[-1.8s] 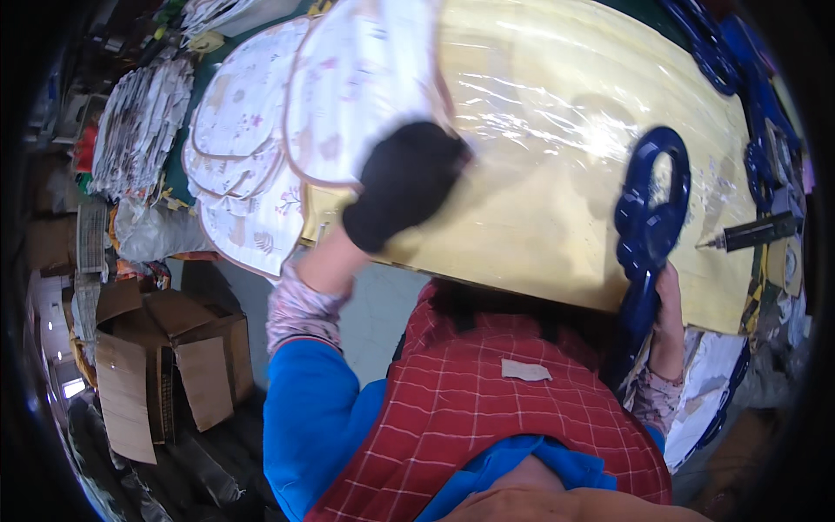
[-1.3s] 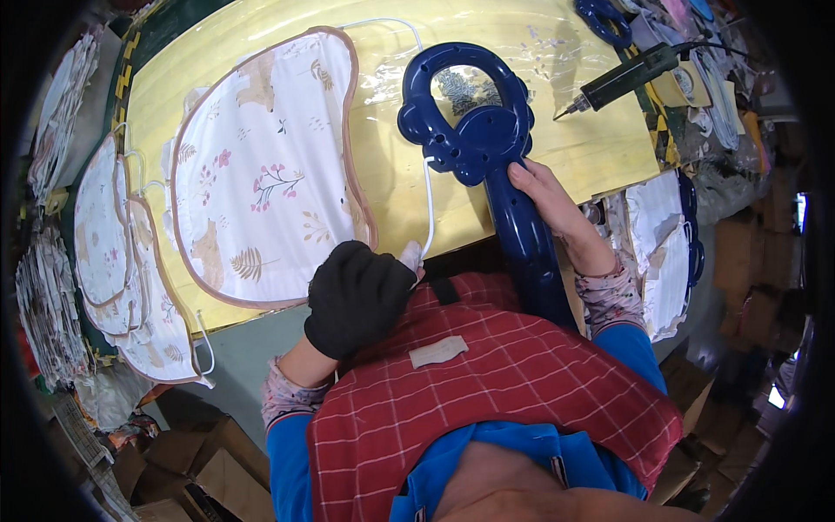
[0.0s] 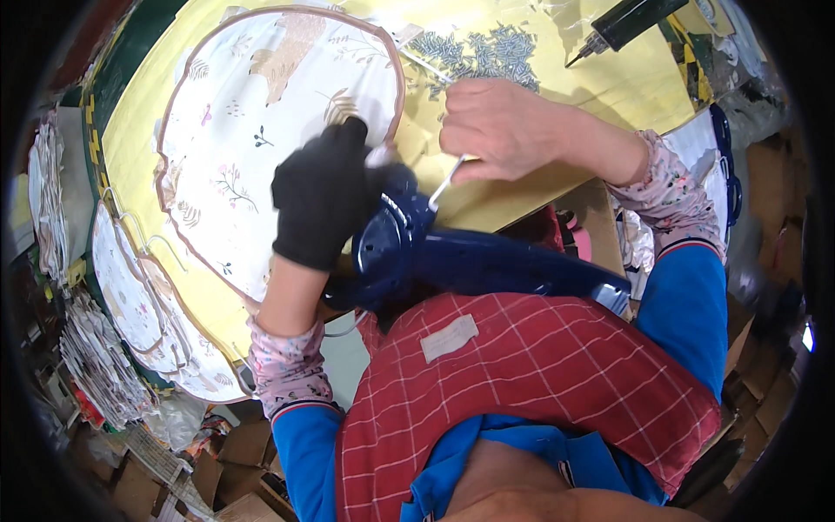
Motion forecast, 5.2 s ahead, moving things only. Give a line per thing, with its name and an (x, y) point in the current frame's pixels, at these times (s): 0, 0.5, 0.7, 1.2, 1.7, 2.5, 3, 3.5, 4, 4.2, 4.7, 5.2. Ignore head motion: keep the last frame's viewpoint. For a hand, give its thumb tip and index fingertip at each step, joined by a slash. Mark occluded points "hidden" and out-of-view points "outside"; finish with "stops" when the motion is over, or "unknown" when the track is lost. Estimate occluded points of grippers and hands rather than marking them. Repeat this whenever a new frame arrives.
navy plastic ring-topped handle: (424, 258) (416, 279) (414, 274) (420, 207) (416, 203) (422, 202) (421, 205) (421, 205) (430, 193) (431, 188) (431, 189) (412, 161)
white floral fabric canopy with wire arms: (267, 130) (275, 126) (270, 112) (237, 109) (237, 109) (237, 109) (241, 140) (236, 169) (254, 132) stops
dark electric screwdriver: (633, 18) (633, 18) (633, 18) (633, 18) (633, 18) (633, 18) (633, 18) (639, 10) outside (600, 22) (546, 52) (306, 321)
left hand: (388, 157)/(360, 148) (363, 184)/(346, 192) (371, 154)/(357, 165) (389, 77)/(401, 53) (409, 74)/(421, 62) (387, 68)/(391, 49) (332, 281)/(310, 280) (358, 270)/(359, 251) (486, 232)/(514, 208) (488, 239)/(513, 216) (489, 237)/(515, 216) (496, 213)/(505, 188)
right hand: (457, 169)/(463, 139) (424, 183)/(449, 167) (421, 182)/(442, 168) (475, 106)/(475, 97) (435, 105)/(443, 100) (460, 106)/(467, 100) (436, 122)/(433, 112) outside outside (661, 39)/outside (570, 121)/(454, 4) (429, 280)/(305, 124)

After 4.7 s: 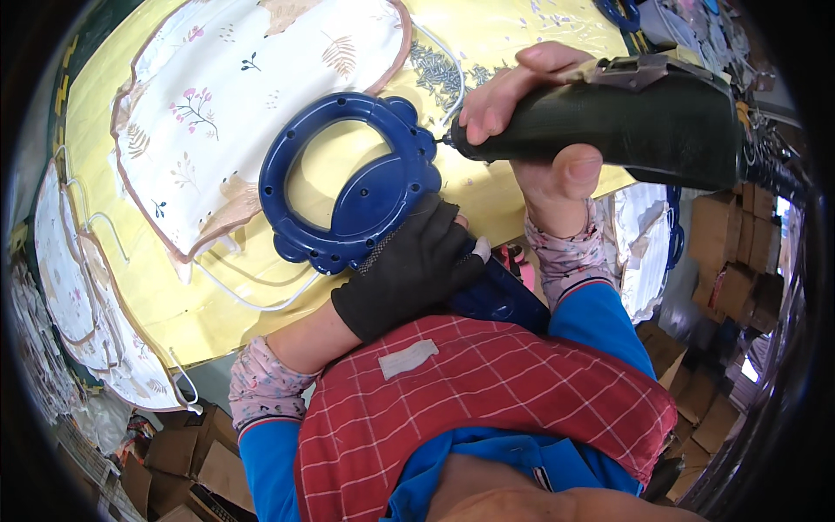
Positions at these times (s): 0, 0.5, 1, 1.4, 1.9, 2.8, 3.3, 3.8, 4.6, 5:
navy plastic ring-topped handle: (402, 209) (387, 178) (332, 185) (398, 172) (405, 178) (452, 164) (683, 203) hidden hidden hidden
white floral fabric canopy with wire arms: (235, 104) (235, 104) (235, 104) (235, 104) (227, 58) (706, 46) (635, 250) (654, 245) hidden hidden
dark electric screwdriver: (607, 124) (482, 378) (339, 399) (498, 301) (630, 40) (659, 77) stops
left hand: (453, 264)/(483, 246) (465, 242)/(478, 219) (467, 226)/(471, 196) (446, 266)/(467, 238) (180, 196)/(188, 179) (146, 240)/(88, 176) (500, 239)/(549, 227) (229, 225)/(233, 206) (304, 276)/(315, 260) (260, 218)/(203, 181)
right hand: (597, 181)/(503, 40) (504, 315)/(350, 118) (372, 390)/(291, 287) (618, 283)/(420, 44) (613, 31)/(639, 30) (498, 276)/(486, 241) (630, 258)/(623, 245) (588, 235)/(579, 233) outside (631, 75)/(609, 11)

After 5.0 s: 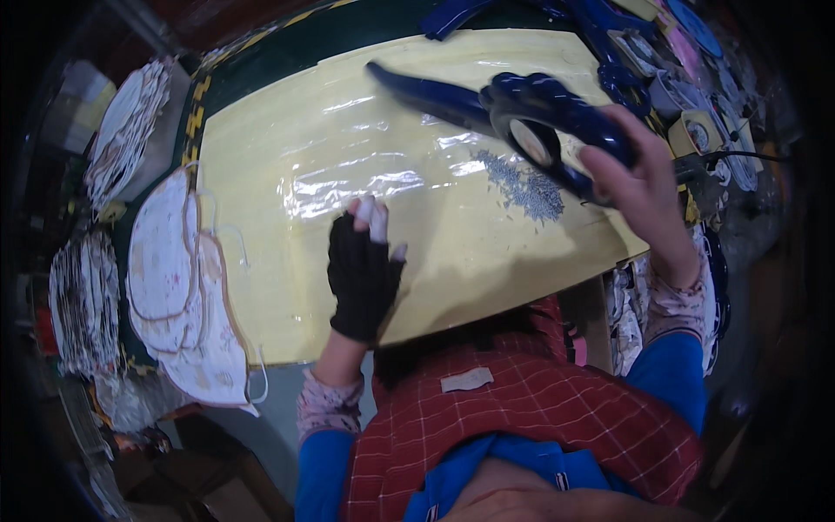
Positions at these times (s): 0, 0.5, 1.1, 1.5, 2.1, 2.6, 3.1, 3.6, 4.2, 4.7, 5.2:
navy plastic ring-topped handle: (502, 111) (547, 167) (601, 159) (536, 226) (539, 228) (503, 249) (476, 274) (484, 300) (483, 274) (477, 277) (490, 260)
white floral fabric canopy with wire arms: (159, 248) (159, 248) (163, 251) (317, 211) (361, 218) (346, 180) (379, 180) (405, 179) (377, 172) (378, 163) (378, 163)
left hand: (400, 249)/(384, 207) (504, 278)/(481, 223) (193, 273)/(180, 263) (416, 277)/(417, 252) (466, 304)/(471, 279) (385, 312)/(370, 274) (458, 214)/(456, 194) (477, 238)/(449, 240) (483, 195)/(477, 188) (489, 180)/(494, 165) (442, 198)/(443, 195)
right hand: (582, 147)/(580, 123) (625, 174)/(561, 114) (627, 232)/(577, 210) (545, 232)/(540, 242) (545, 227)/(535, 240) (504, 261)/(499, 254) (511, 225)/(516, 205) (502, 247)/(514, 230) (517, 199)/(518, 187) (517, 216)/(519, 212) (503, 209)/(498, 209)

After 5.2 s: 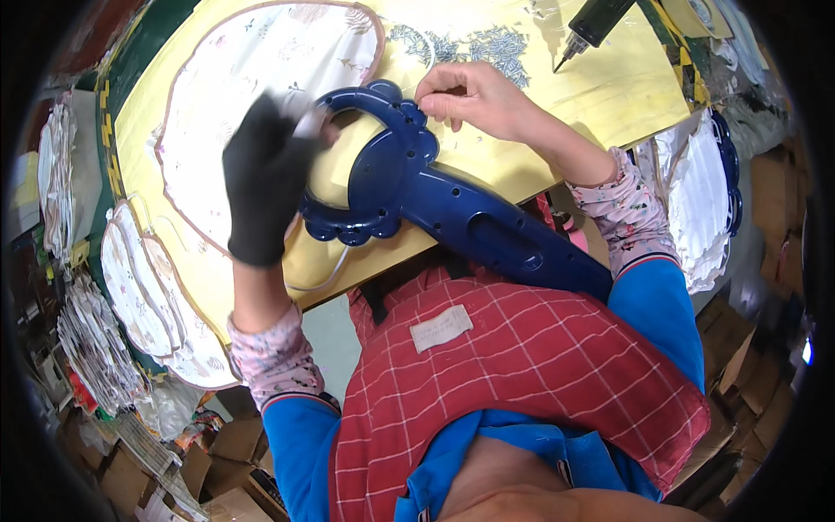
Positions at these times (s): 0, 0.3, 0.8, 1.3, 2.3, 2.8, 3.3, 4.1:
navy plastic ring-topped handle: (411, 187) (411, 187) (411, 187) (418, 180) (414, 178) (414, 159) (309, 216) (336, 178)
white floral fabric canopy with wire arms: (241, 104) (237, 143) (236, 155) (266, 121) stops
dark electric screwdriver: (598, 18) (598, 18) (645, 25) (614, 7) (540, 13) (434, 16) (332, 221) (281, 195)
left hand: (318, 122)/(319, 116) (329, 248)/(321, 244) (340, 256)/(320, 238) (475, 221)/(503, 199) (478, 227)/(505, 202) (485, 209)/(497, 184) (372, 259)/(333, 224) (495, 179)/(478, 154)
right hand: (423, 105)/(420, 105) (428, 100)/(426, 73) (656, 0)/(703, 14) outside (567, 65)/outside (437, 94)/(346, 35) (352, 308)/(290, 176) (311, 304)/(257, 202)

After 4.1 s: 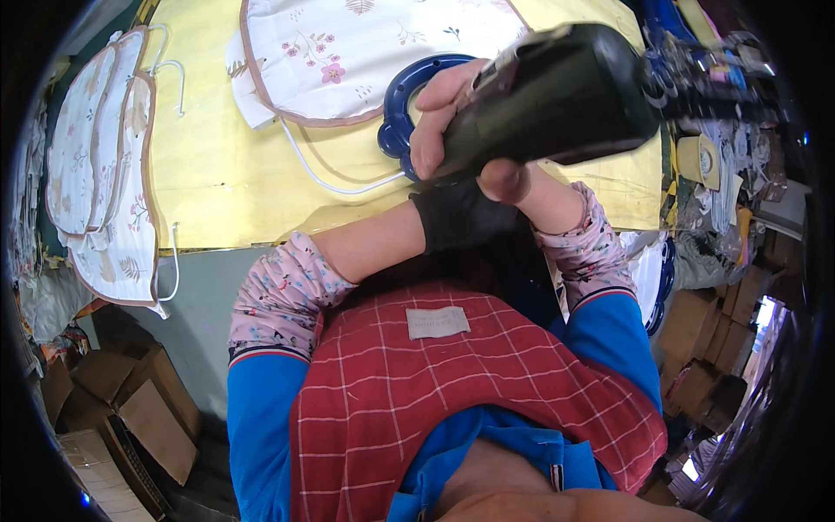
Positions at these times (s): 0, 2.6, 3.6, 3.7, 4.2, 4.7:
navy plastic ring-topped handle: hidden (705, 74) outside (575, 15) (619, 123) (526, 163)
white floral fabric canopy with wire arms: (76, 141) (76, 141) (76, 141) (76, 141) (77, 147) (327, 78)
dark electric screwdriver: (548, 104) (686, 154) stops
left hand: (543, 204)/(538, 179) (330, 152)/(344, 137) (267, 220)/(268, 196) (201, 227)/(195, 216) (95, 193)/(87, 181) (437, 230)/(449, 197)
right hand: (504, 203)/(411, 89) (576, 211)/(579, 187) outside (610, 8)/outside (638, 183)/(585, 141) (534, 171)/(519, 177)

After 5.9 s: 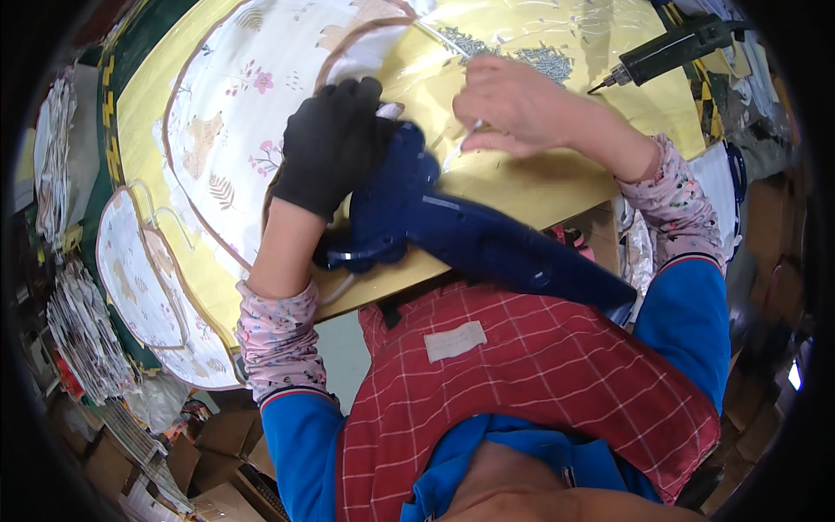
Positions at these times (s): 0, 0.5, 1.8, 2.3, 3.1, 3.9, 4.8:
navy plastic ring-topped handle: (415, 213) (428, 255) (459, 196) (459, 196) (459, 196) (457, 197) (413, 174)
white floral fabric canopy with wire arms: (254, 117) (284, 90) (268, 82) (270, 137) (302, 115) stops
dark electric screwdriver: (669, 51) (669, 51) (669, 51) (669, 51) (663, 39) (656, 88) (425, 287)
left hand: (394, 117)/(376, 101) (392, 166)/(366, 164) (389, 85)/(402, 60) (370, 259)/(362, 255) (398, 262)/(374, 231) (512, 247)/(544, 229) (525, 215)/(533, 193)
right hand: (467, 147)/(480, 123) (451, 167)/(472, 146) (498, 112)/(496, 101) (514, 106)/(486, 95) (661, 32)/(681, 31) (680, 149)/(586, 9) (454, 282)/(362, 158)

